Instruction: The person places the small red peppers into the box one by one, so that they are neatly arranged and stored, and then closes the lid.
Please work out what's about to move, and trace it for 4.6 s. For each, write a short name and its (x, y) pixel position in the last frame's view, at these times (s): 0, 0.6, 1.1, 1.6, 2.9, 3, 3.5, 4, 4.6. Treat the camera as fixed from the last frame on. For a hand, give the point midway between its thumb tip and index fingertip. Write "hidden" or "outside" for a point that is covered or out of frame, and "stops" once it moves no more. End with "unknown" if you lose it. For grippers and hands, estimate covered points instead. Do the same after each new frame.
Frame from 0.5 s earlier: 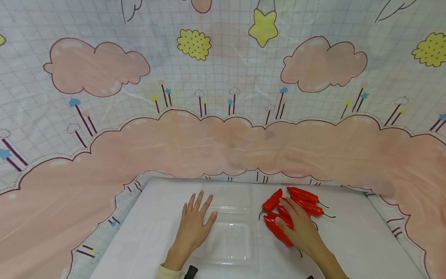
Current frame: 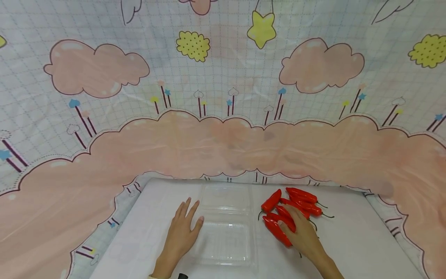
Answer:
red pepper: (277, 231) (277, 231) (276, 230) (276, 230) (276, 226) (275, 225) (269, 223) (261, 222) (253, 221)
left hand: (196, 209) (189, 217) (191, 224) (191, 225) (191, 225) (191, 225) (191, 225) (195, 224) (198, 221)
right hand: (276, 215) (275, 224) (275, 229) (273, 233) (275, 230) (274, 229) (268, 227) (260, 225) (252, 224)

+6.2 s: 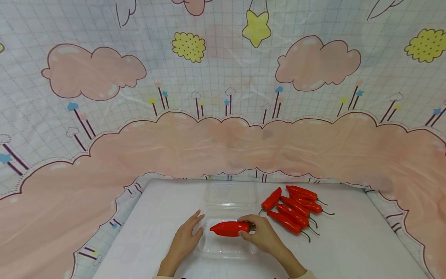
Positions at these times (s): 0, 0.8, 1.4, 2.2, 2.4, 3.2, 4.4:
red pepper: (230, 229) (223, 240) (223, 244) stops
right hand: (233, 228) (225, 238) (225, 243) (226, 235) (228, 233) (240, 225) (263, 218)

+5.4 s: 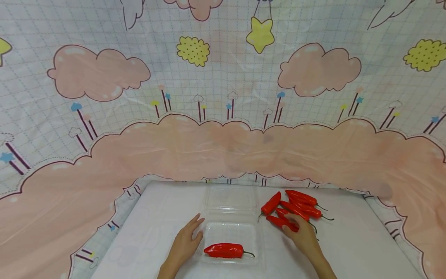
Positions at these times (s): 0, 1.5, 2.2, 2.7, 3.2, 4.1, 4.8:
red pepper: (282, 225) (280, 227) (279, 227) (281, 224) (283, 221) (273, 219) (262, 222)
right hand: (279, 221) (279, 231) (278, 231) (280, 229) (280, 225) (272, 222) (260, 225)

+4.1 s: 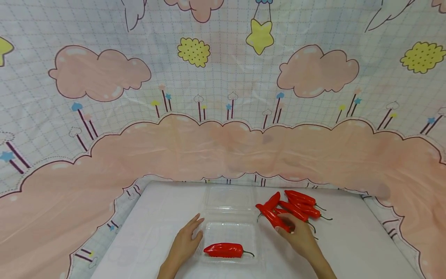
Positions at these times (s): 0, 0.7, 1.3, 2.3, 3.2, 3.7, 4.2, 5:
red pepper: (272, 218) (261, 221) (252, 224) (235, 228) (228, 229) (225, 231) (224, 235) (224, 238)
right hand: (271, 222) (259, 224) (250, 228) (234, 231) (227, 233) (224, 234) (223, 237) (223, 232)

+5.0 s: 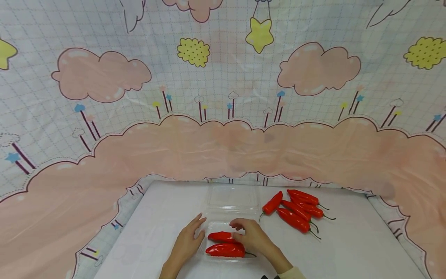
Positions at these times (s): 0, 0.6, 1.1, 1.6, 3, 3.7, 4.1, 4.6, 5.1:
right hand: (225, 232) (229, 227) (238, 222) (248, 219) (273, 212) (282, 213) (286, 215) (289, 216) (292, 217)

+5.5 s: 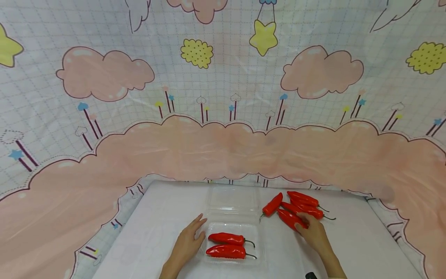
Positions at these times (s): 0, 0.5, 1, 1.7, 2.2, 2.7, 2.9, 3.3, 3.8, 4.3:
red pepper: (293, 219) (292, 219) (291, 219) (292, 217) (291, 216) (287, 212) (285, 212) (279, 213) (273, 214) (265, 218)
right hand: (291, 220) (290, 220) (290, 222) (290, 218) (287, 215) (283, 212) (281, 213) (276, 213) (270, 215) (262, 218)

